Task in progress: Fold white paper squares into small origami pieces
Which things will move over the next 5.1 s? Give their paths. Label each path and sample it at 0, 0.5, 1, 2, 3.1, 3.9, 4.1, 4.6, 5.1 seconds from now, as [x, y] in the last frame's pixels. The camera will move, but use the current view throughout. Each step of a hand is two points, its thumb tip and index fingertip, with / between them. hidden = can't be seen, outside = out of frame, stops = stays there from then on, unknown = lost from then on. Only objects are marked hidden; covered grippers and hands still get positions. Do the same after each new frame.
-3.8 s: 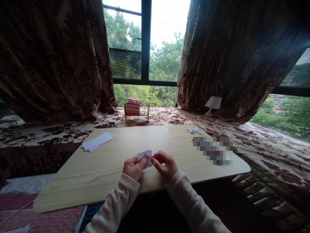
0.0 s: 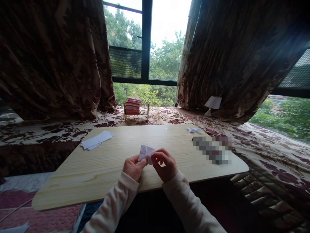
left hand: [148, 157]/[148, 162] [148, 159]/[148, 163] [148, 157]/[149, 160] [147, 156]/[149, 160] [146, 155]/[146, 155] [147, 156]/[148, 156] [148, 158]/[149, 158] [148, 158]/[150, 160] [148, 158]/[149, 163]

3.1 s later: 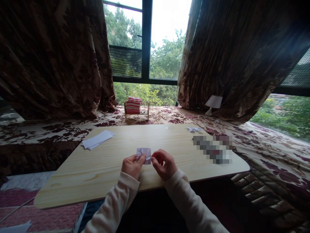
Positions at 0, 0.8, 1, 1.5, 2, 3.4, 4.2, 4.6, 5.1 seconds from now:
folded white paper square: [144, 156] [145, 156] [146, 154] [146, 155] [146, 156] [145, 154] [144, 156] [147, 161] [149, 163]
left hand: [147, 154]/[146, 154] [147, 155]/[149, 156] [148, 158]/[150, 158] [148, 157]/[150, 159] [148, 158]/[149, 162] [147, 154]/[148, 155] [147, 155]/[147, 156] [150, 159]/[151, 160] [152, 162]/[153, 164]

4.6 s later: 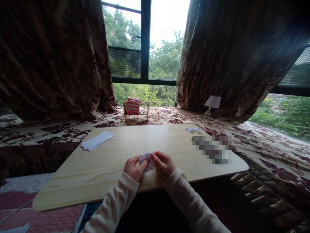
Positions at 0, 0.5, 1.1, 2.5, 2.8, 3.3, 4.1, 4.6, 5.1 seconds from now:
left hand: [150, 159]/[151, 161] [152, 163]/[152, 164] [150, 157]/[151, 157] [150, 162]/[153, 161] [151, 161]/[152, 164] [152, 163]/[152, 168] [148, 156]/[150, 158] stops
right hand: [151, 156]/[150, 160] [150, 157]/[151, 162] [153, 152]/[153, 160] [155, 152]/[154, 159] [151, 156]/[151, 160] [149, 158]/[150, 162] [151, 156]/[151, 161] [152, 154]/[152, 161] [154, 154]/[151, 154]

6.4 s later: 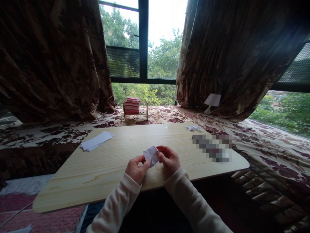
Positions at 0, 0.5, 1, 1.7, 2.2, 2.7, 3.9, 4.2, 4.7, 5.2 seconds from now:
folded white paper square: [151, 156] [146, 157] [145, 158] stops
left hand: [151, 160]/[151, 165] [147, 156]/[149, 157] [147, 156]/[149, 156] [148, 159]/[150, 158] [147, 159]/[150, 160] [148, 159]/[150, 156] [147, 156]/[149, 161] [148, 157]/[149, 158] [148, 157]/[149, 160] [148, 157]/[149, 156]
right hand: [157, 152]/[157, 149] [153, 156]/[155, 150] [151, 157]/[150, 156] [153, 161]/[149, 158] [154, 161]/[152, 162] [154, 159]/[150, 160] [154, 161]/[150, 162] [154, 161]/[150, 161] [150, 157]/[151, 162] [152, 155]/[153, 161]

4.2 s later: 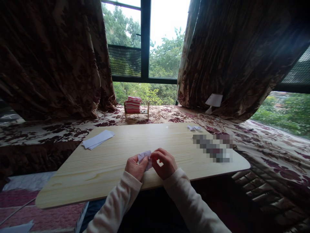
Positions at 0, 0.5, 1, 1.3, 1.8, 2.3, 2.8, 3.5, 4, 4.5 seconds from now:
right hand: [155, 159]/[150, 159] [151, 156]/[152, 161] [153, 154]/[153, 160] [154, 153]/[154, 159] [150, 157]/[151, 164] [152, 155]/[151, 159] [152, 160]/[149, 154] [151, 159]/[149, 156] stops

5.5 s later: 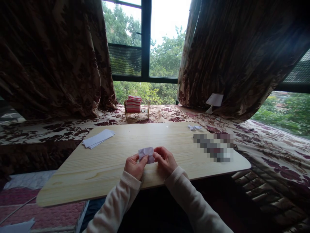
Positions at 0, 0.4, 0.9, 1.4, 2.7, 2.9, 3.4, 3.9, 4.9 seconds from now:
right hand: [153, 154]/[153, 154] [152, 156]/[153, 160] [152, 155]/[154, 159] [150, 157]/[155, 163] [151, 158]/[156, 164] [152, 157]/[155, 164] [155, 152]/[158, 162] [152, 155]/[152, 160] [152, 160]/[150, 154]

